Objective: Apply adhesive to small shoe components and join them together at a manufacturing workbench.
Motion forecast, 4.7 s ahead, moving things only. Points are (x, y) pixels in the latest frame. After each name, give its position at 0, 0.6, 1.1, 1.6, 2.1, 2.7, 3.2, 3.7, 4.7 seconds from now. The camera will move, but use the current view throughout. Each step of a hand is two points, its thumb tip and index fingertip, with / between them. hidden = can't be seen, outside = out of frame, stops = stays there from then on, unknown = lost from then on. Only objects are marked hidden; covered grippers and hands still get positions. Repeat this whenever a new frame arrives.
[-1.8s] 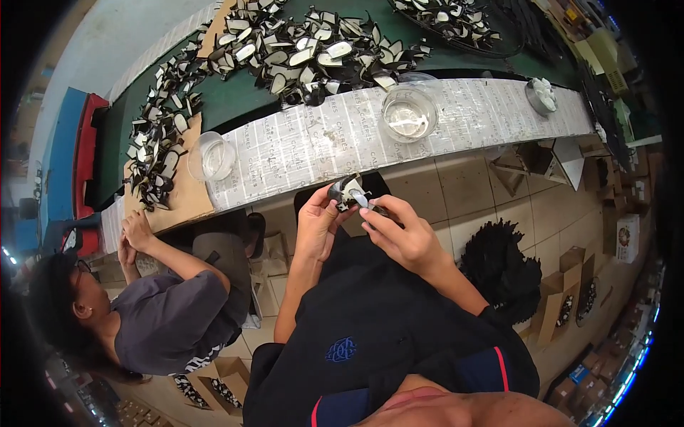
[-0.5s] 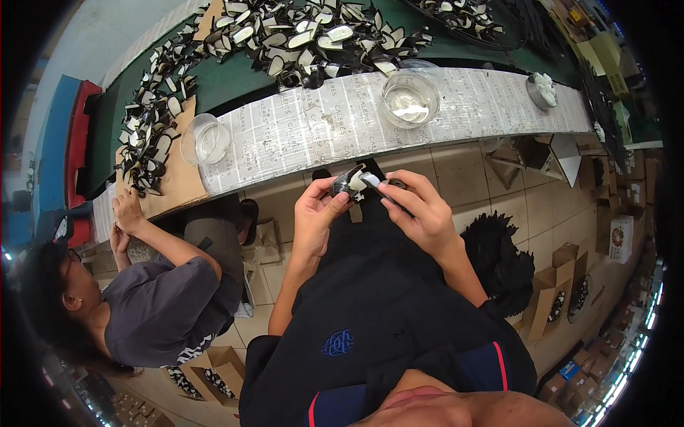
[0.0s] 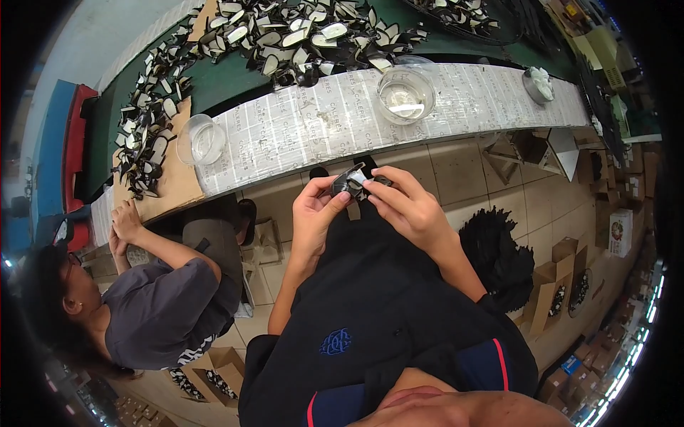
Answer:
metal clip applicator with white pad: (370, 179) (387, 171) (365, 179) (374, 180) (372, 180) (374, 175) (368, 182) (364, 182) hidden
left hand: (346, 193)/(342, 179) (335, 189)/(338, 178) (341, 192)/(341, 179) (333, 186)/(337, 177) (330, 185)/(336, 177) (331, 184)/(336, 176) (333, 186)/(339, 174) (341, 189)/(341, 174) (347, 189)/(347, 174)
right hand: (378, 199)/(370, 183) (399, 184)/(398, 165) (374, 195)/(370, 175) (384, 193)/(385, 171) (380, 195)/(381, 177) (379, 194)/(381, 176) (376, 196)/(377, 175) (372, 203)/(369, 184) (372, 365)/(368, 336)

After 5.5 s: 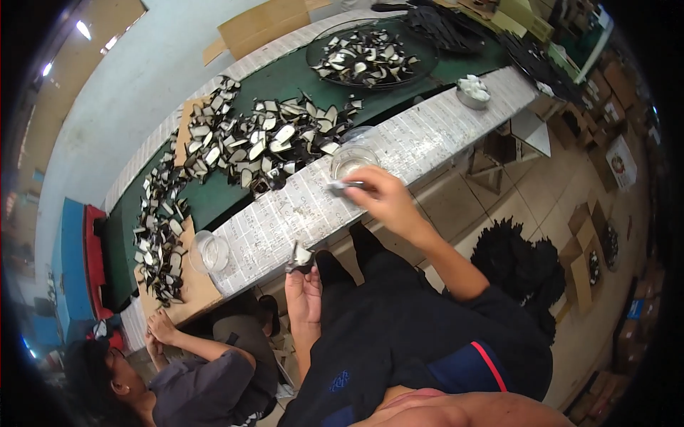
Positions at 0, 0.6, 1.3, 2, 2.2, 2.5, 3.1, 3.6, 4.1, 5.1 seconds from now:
metal clip applicator with white pad: (340, 187) (373, 234) (329, 262) (352, 239) (340, 250) (335, 248) (345, 241) (343, 242) (397, 136) (388, 135)
black and white shoe heel piece: (300, 258) (295, 281) (319, 256) (323, 249) (327, 251) (330, 251) (328, 250) (327, 251) (293, 247) hidden
left hand: (297, 273)/(297, 258) (295, 285)/(300, 258) (313, 269)/(309, 249) (317, 265)/(313, 248) (325, 264)/(318, 250) (327, 264)/(321, 251) (320, 261)/(321, 251) (317, 262)/(319, 251) (283, 257)/(286, 250) (288, 135)/(288, 117)
right hand: (350, 196)/(347, 186) (383, 234)/(379, 225) (346, 276)/(333, 267) (369, 244)/(363, 230) (355, 257)/(348, 245) (350, 259)/(340, 246) (357, 247)/(351, 232) (354, 251)/(349, 238) (409, 135)/(406, 132) (397, 132)/(395, 129)

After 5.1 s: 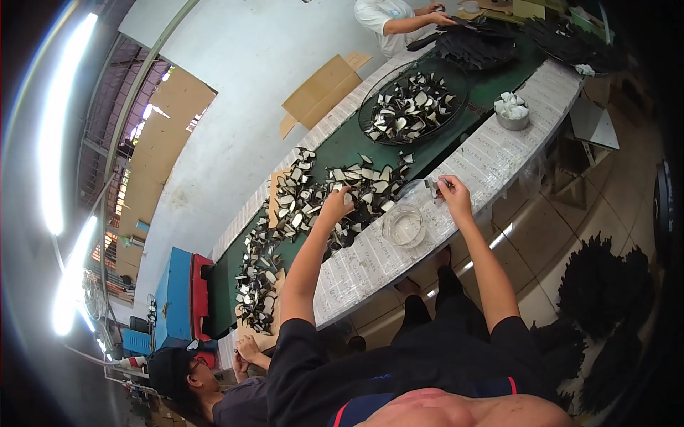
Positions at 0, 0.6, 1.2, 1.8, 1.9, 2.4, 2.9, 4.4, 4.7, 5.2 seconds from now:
metal clip applicator with white pad: (434, 187) (438, 187) (375, 283) (371, 304) (369, 304) (370, 297) (370, 294) (377, 292) (375, 293) (369, 303)
black and white shoe heel piece: hidden (342, 253) (373, 289) (374, 298) stops
left hand: (353, 202)/(350, 186) (341, 260)/(337, 252) (365, 298)/(368, 287) (370, 308)/(371, 296) stops
right hand: (441, 183)/(440, 179) (445, 182)/(445, 178) (387, 294)/(377, 286) (381, 316)/(370, 309) (380, 316)/(371, 307) (382, 305)/(372, 296) (382, 303)/(371, 295) (387, 299)/(379, 290) (384, 300)/(378, 289) (378, 316)/(368, 306)

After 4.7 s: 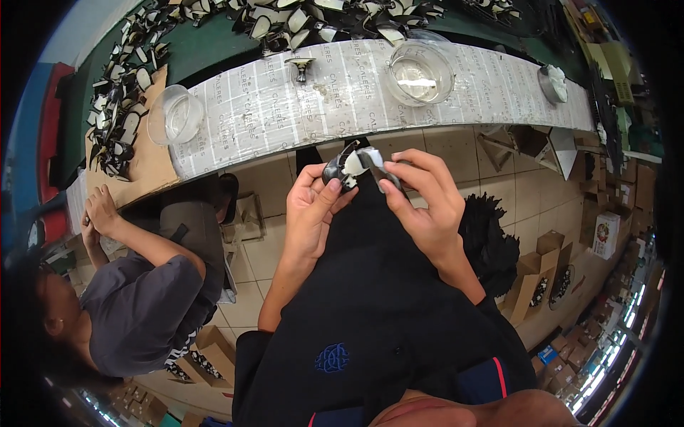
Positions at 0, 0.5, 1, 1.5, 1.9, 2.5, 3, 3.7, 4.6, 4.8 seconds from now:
metal clip applicator with white pad: (377, 165) (356, 178) (415, 174) (453, 193) (459, 182) (475, 187) (484, 178) (493, 168) (478, 152) (471, 154)
black and white shoe heel piece: (346, 167) (345, 164) (343, 162) (259, 286) (314, 268) outside hidden hidden hidden hidden
black and white shoe heel piece: (300, 67) (300, 67) (300, 67) (300, 67) (300, 67) (300, 67) (300, 67) hidden (307, 80) (296, 85)
left hand: (333, 179)/(334, 169) (333, 180)/(332, 163) (332, 173)/(333, 155) (254, 315)/(245, 226) (302, 294)/(314, 219) outside (343, 75)/(335, 69) outside (290, 106)/(317, 73) (292, 88)/(289, 83)
right hand: (387, 182)/(394, 164) (362, 204)/(362, 186) (439, 183)/(440, 168) (474, 197)/(472, 184) (476, 186)/(476, 173) (490, 196)/(491, 187) (491, 186)/(482, 180) (511, 181)/(509, 173) (490, 160)/(490, 152) (483, 165)/(483, 155)

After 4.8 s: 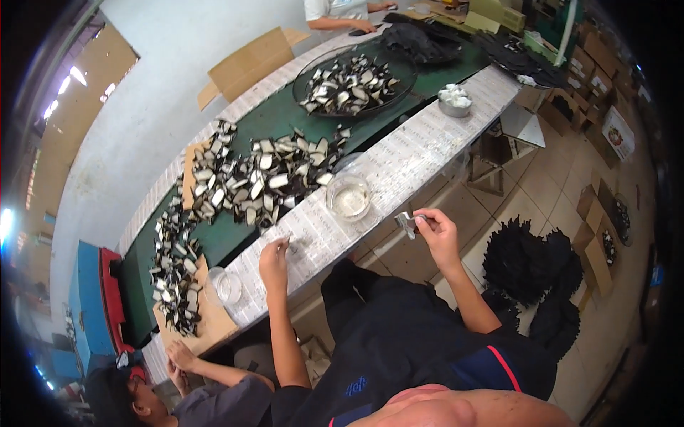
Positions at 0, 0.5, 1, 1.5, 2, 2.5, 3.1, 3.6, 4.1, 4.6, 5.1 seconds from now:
metal clip applicator with white pad: (406, 222) hidden hidden hidden (361, 266) (347, 282) (356, 287) (347, 277) (354, 264) (355, 271) (347, 278)
black and white shoe heel piece: (286, 242) (316, 296) (326, 293) (336, 290) (335, 274) (339, 279) stops
left hand: (285, 245)/(282, 243) (305, 290)/(312, 284) (358, 298)/(367, 293) (326, 296)/(335, 286) (330, 280)/(336, 271) (339, 286)/(340, 276) (336, 288)/(338, 277) (342, 287)/(343, 276) (342, 287)/(343, 276) (331, 286)/(341, 277) (334, 286)/(342, 281)
right hand: (419, 222)/(417, 215) (394, 216)/(395, 215) (384, 230)/(382, 241) (234, 275)/(224, 266) (372, 283)/(366, 269) (360, 298)/(352, 286) (369, 297)/(364, 279) (362, 285)/(354, 275) (367, 271)/(359, 260) (366, 274)/(360, 262) (357, 286)/(352, 272)

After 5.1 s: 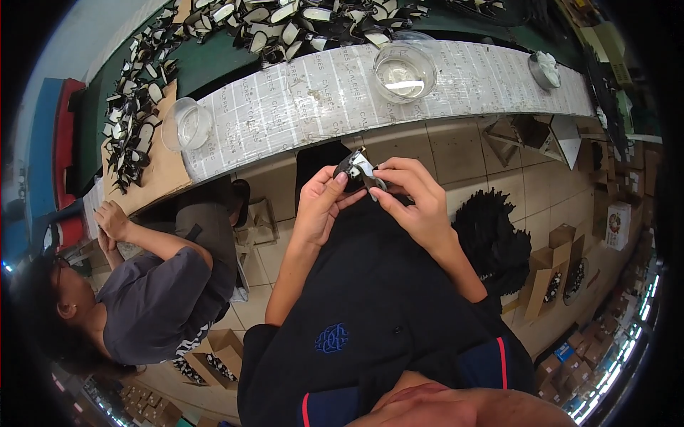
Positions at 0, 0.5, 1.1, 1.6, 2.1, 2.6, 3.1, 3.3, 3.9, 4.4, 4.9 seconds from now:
metal clip applicator with white pad: (370, 176) (389, 156) (381, 170) (384, 159) (437, 108) (442, 53) (447, 54) (448, 53) (445, 54) (450, 60) (444, 56)
black and white shoe heel piece: (352, 169) (354, 168) (361, 171) (363, 173) (358, 169) (346, 12) hidden hidden hidden hidden hidden
left hand: (340, 174)/(350, 171) (338, 171)/(350, 169) (351, 179)/(355, 173) (355, 181)/(357, 177) (340, 173)/(353, 166) (310, 11)/(332, 8) unknown
right hand: (378, 191)/(381, 171) (396, 175)/(400, 159) (392, 184)/(391, 167) (389, 178)/(390, 161) (451, 112)/(453, 101) (456, 53)/(451, 51) stops

